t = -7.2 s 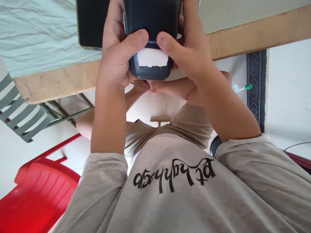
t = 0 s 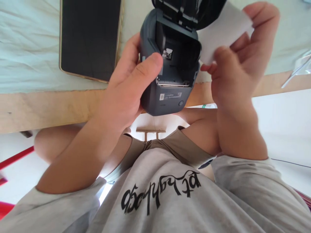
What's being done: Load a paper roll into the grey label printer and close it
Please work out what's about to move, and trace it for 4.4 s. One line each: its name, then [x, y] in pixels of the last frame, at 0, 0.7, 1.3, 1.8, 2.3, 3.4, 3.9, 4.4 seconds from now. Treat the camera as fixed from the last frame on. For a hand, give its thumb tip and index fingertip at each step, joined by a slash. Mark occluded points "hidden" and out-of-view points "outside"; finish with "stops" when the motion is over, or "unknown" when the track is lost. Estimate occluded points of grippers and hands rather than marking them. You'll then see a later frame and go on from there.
white paper roll: [221, 36] [222, 57] [214, 53] hidden hidden hidden [189, 107] [182, 105]
left hand: [163, 47]/[165, 38] [163, 50]/[162, 38] [164, 48]/[166, 36] [151, 53]/[163, 36] [157, 57]/[163, 41] [178, 104]/[166, 14] unknown
right hand: [215, 52]/[232, 20] [215, 54]/[218, 34] unknown

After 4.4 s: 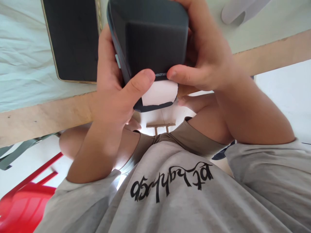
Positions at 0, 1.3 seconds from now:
white paper roll: [159, 93] [157, 86]
left hand: [146, 96]/[128, 23] [115, 51]/[133, 52]
right hand: [171, 81]/[157, 5] [171, 62]/outside

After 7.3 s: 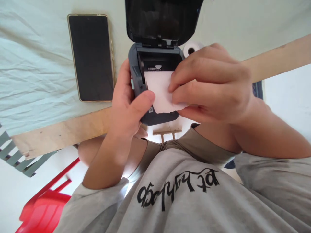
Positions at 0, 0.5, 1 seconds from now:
grey label printer: [157, 81] [161, 81] [163, 82]
white paper roll: [163, 89] [165, 91] [172, 108]
left hand: [152, 100]/[143, 59] [165, 108]/[147, 55] [165, 106]/[142, 50]

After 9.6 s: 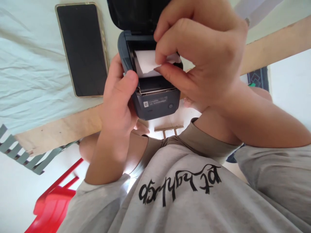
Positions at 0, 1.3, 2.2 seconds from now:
grey label printer: [152, 74] [151, 70] [152, 68]
white paper roll: [152, 63] [164, 98] [163, 100]
right hand: [178, 61]/[161, 63] [181, 80]/[162, 58] [174, 85]/[153, 18]

